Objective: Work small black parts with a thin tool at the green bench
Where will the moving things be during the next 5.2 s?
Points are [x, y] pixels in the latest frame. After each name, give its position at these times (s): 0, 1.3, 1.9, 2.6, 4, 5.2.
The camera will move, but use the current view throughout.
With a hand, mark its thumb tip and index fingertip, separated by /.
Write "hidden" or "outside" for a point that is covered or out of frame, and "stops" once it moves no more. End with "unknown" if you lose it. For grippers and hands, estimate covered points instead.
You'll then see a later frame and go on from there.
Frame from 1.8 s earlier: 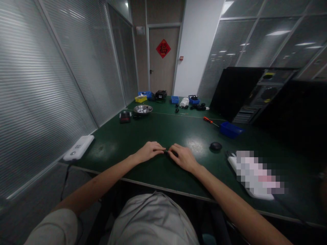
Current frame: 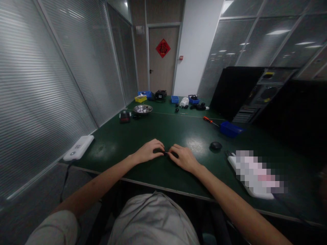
small black part: [160, 151] [111, 128] [112, 129] [161, 150] [164, 150] [159, 147]
left hand: [164, 155]/[165, 152] [111, 129]/[113, 128] [113, 129]/[114, 129] [163, 152]/[164, 150] [163, 151]/[166, 151] [159, 149]/[162, 147]
right hand: [169, 154]/[170, 155] [170, 152]/[171, 154] [170, 153]/[171, 154] [170, 153]/[171, 154] [168, 153]/[168, 153] [172, 240]/[164, 227]

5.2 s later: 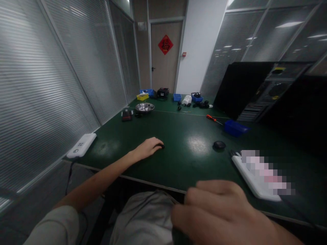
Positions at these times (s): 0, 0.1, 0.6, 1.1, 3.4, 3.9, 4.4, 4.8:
small black part: [161, 146] [154, 141] [111, 127] [113, 127] [111, 127] [126, 129] [163, 147] [163, 148]
left hand: [161, 147]/[164, 146] [154, 143]/[157, 140] [112, 128]/[114, 126] [112, 127]/[114, 126] [110, 128]/[112, 127] [128, 129]/[129, 129] [165, 150]/[166, 148] [165, 149]/[167, 148]

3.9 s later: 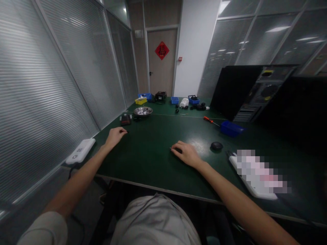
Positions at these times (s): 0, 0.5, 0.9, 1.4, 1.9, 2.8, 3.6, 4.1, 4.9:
small black part: [125, 133] [162, 150] [162, 150] [163, 151] [163, 151] [134, 136] [111, 131] stops
left hand: [127, 133]/[128, 133] [164, 153]/[164, 150] [163, 152]/[165, 150] [165, 154]/[167, 152] [163, 148]/[165, 149] [133, 138]/[136, 135] [111, 132]/[113, 131] stops
right hand: [173, 150]/[172, 149] [171, 153]/[171, 153] [170, 153]/[169, 154] [168, 153]/[168, 154] [168, 154]/[168, 155] [172, 153]/[172, 154] stops

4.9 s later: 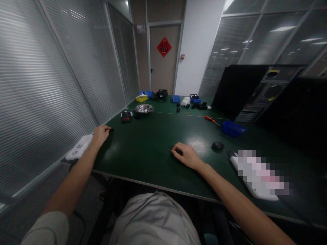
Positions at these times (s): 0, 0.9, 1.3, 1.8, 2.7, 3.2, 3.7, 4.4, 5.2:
small black part: [111, 129] [135, 135] [162, 148] [164, 149] [165, 149] [165, 150] [164, 146] [110, 130] [110, 131]
left hand: [109, 130]/[112, 129] [135, 135]/[135, 135] [166, 151]/[167, 149] [166, 150]/[168, 149] [166, 150]/[168, 149] [165, 147]/[167, 146] [161, 147]/[165, 144] [110, 130]/[112, 128] [111, 131]/[111, 131]

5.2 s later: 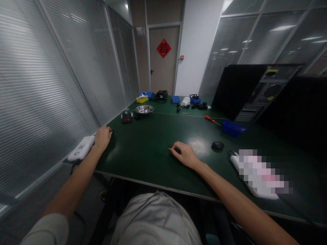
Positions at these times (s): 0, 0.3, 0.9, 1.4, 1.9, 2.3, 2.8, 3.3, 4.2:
small black part: [111, 131] [122, 133] [163, 148] [165, 149] [166, 150] [166, 149] [164, 150] [162, 146] [110, 129]
left hand: [112, 132]/[112, 132] [125, 134]/[126, 134] [165, 151]/[167, 148] [166, 151]/[167, 149] [166, 152]/[168, 150] [166, 152]/[167, 149] [164, 146]/[165, 146] [164, 149]/[166, 147] [110, 129]/[111, 128]

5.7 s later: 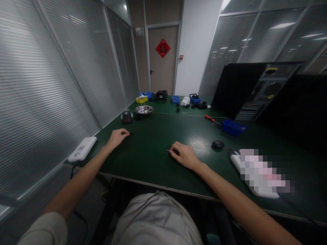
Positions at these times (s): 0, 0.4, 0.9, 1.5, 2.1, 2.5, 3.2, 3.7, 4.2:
small black part: [128, 134] [163, 149] [165, 149] [165, 149] [164, 149] [162, 149] [113, 131] stops
left hand: [129, 135]/[130, 135] [166, 151]/[168, 149] [166, 151]/[168, 150] [167, 152]/[169, 151] [164, 147]/[165, 148] [165, 152]/[167, 150] [115, 132]/[116, 130] [112, 130]/[113, 130] [112, 131]/[112, 132]

